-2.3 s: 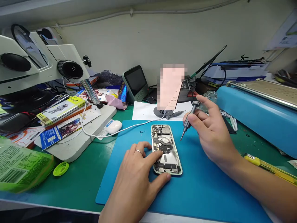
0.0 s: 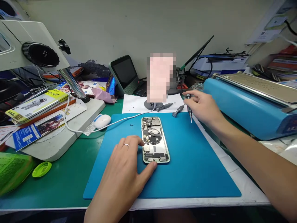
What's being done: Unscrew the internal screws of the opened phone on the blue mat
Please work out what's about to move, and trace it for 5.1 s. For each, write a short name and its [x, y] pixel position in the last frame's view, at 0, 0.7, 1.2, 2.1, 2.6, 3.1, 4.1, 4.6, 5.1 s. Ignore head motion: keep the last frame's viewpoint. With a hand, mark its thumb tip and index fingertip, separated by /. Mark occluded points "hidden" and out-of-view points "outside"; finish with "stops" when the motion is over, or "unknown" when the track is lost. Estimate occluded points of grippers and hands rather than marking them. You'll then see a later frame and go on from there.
gray precision screwdriver: [190, 108] hidden hidden hidden [201, 138] [201, 138] hidden hidden hidden
gray precision screwdriver: [165, 107] [165, 107] [168, 108] [165, 109] [143, 125] [143, 126] [151, 130] [154, 139] [157, 137]
left hand: [149, 157]/[144, 146] [150, 156]/[147, 148] [150, 156]/[147, 149] [152, 156]/[148, 150] [153, 157]/[146, 151] [153, 156]/[147, 151] [142, 141]/[142, 131] [142, 142]/[145, 137] [144, 142]/[146, 138]
right hand: [185, 100]/[181, 95] [175, 108]/[167, 105] [170, 111]/[166, 108] [166, 112]/[166, 105] [153, 127]/[142, 128] [150, 127]/[141, 128] [157, 123]/[158, 111] [156, 146]/[157, 125] unknown

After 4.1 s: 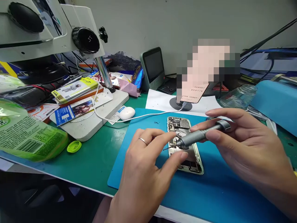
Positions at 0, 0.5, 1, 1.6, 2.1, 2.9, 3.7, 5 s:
gray precision screwdriver: [197, 136] [209, 150] [211, 148] [202, 140] [213, 144] [214, 127] [216, 128] [216, 126]
left hand: [176, 146]/[178, 134] [179, 147]/[184, 143] [183, 148]/[187, 144] [177, 147]/[181, 142] [183, 149]/[185, 141] [172, 145]/[179, 140] [176, 148]/[183, 150] [174, 146]/[180, 146]
right hand: [203, 129]/[207, 115] [200, 157]/[225, 134] unknown

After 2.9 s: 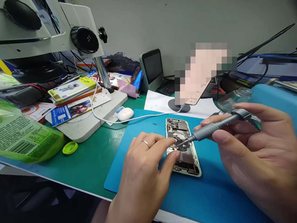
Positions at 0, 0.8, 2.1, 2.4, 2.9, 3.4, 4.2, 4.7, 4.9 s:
left hand: [170, 147]/[177, 141] [174, 149]/[181, 152] [172, 147]/[178, 148] [172, 146]/[179, 148] [172, 148]/[178, 149] [171, 148]/[178, 150] [172, 147]/[179, 148] [171, 149]/[179, 150] [171, 149]/[179, 151]
right hand: [211, 131]/[241, 109] [209, 131]/[235, 109] [211, 132]/[242, 106] [209, 132]/[239, 107] [210, 133]/[240, 107] [208, 133]/[237, 106] [207, 133]/[237, 106] [206, 134]/[235, 107] [207, 135]/[235, 108]

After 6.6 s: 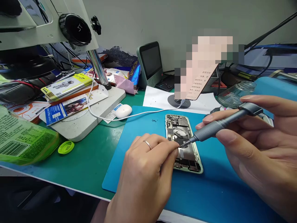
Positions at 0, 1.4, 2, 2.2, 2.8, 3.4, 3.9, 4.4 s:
gray precision screwdriver: [218, 125] [216, 123] [200, 133] [195, 132] [190, 131] [188, 132] [184, 131] [183, 132]
left hand: [172, 147]/[181, 149] [174, 149]/[179, 149] [178, 170]/[182, 156] [179, 167]/[181, 153] [180, 163]/[179, 155] stops
right hand: [210, 130]/[246, 97] [212, 126]/[241, 95] [197, 140]/[215, 115] [192, 139]/[202, 117] [187, 138]/[192, 112] [187, 139]/[192, 114] [191, 140]/[191, 113] [188, 143]/[190, 115]

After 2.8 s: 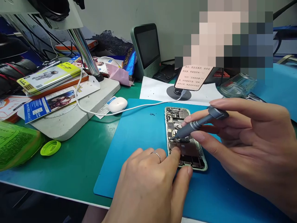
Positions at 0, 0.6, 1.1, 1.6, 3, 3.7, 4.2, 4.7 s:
gray precision screwdriver: [197, 125] [194, 125] [190, 125] [188, 126] [197, 131] [196, 130] [192, 133] [191, 132]
left hand: [183, 161]/[181, 151] [184, 164]/[180, 151] [184, 164]/[182, 151] [184, 163]/[181, 150] [178, 165]/[181, 157] [179, 166]/[181, 155] [180, 166]/[182, 158] [180, 166]/[183, 158]
right hand: [192, 132]/[202, 101] [192, 134]/[201, 103] [197, 135]/[203, 101] [193, 138]/[202, 103] [196, 139]/[201, 122] [191, 138]/[201, 117] [192, 142]/[202, 119] [189, 141]/[200, 117]

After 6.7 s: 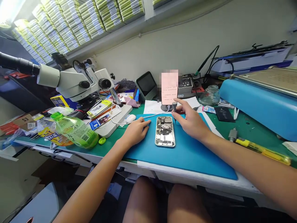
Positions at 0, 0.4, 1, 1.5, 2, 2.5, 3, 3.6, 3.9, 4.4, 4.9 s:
gray precision screwdriver: [175, 110] [174, 112] [174, 111] [174, 111] [173, 112] [174, 112] [173, 112] [173, 113] [170, 118] [163, 127] [163, 127]
left hand: [148, 126]/[151, 122] [149, 129]/[148, 124] [150, 126]/[148, 123] [150, 126]/[148, 125] [149, 126]/[148, 123] [148, 127]/[148, 125] [150, 126]/[147, 126] [157, 137]/[158, 140] [156, 138]/[158, 141] [156, 138]/[157, 140] [156, 137]/[157, 139]
right hand: [173, 112]/[172, 99] [173, 113]/[170, 101] [173, 113]/[170, 101] [172, 114]/[170, 102] [171, 113]/[169, 102] [171, 114]/[169, 102] [171, 115]/[168, 102] [171, 116]/[168, 103] [167, 120]/[166, 110] [162, 129]/[161, 120] [161, 129]/[161, 120]

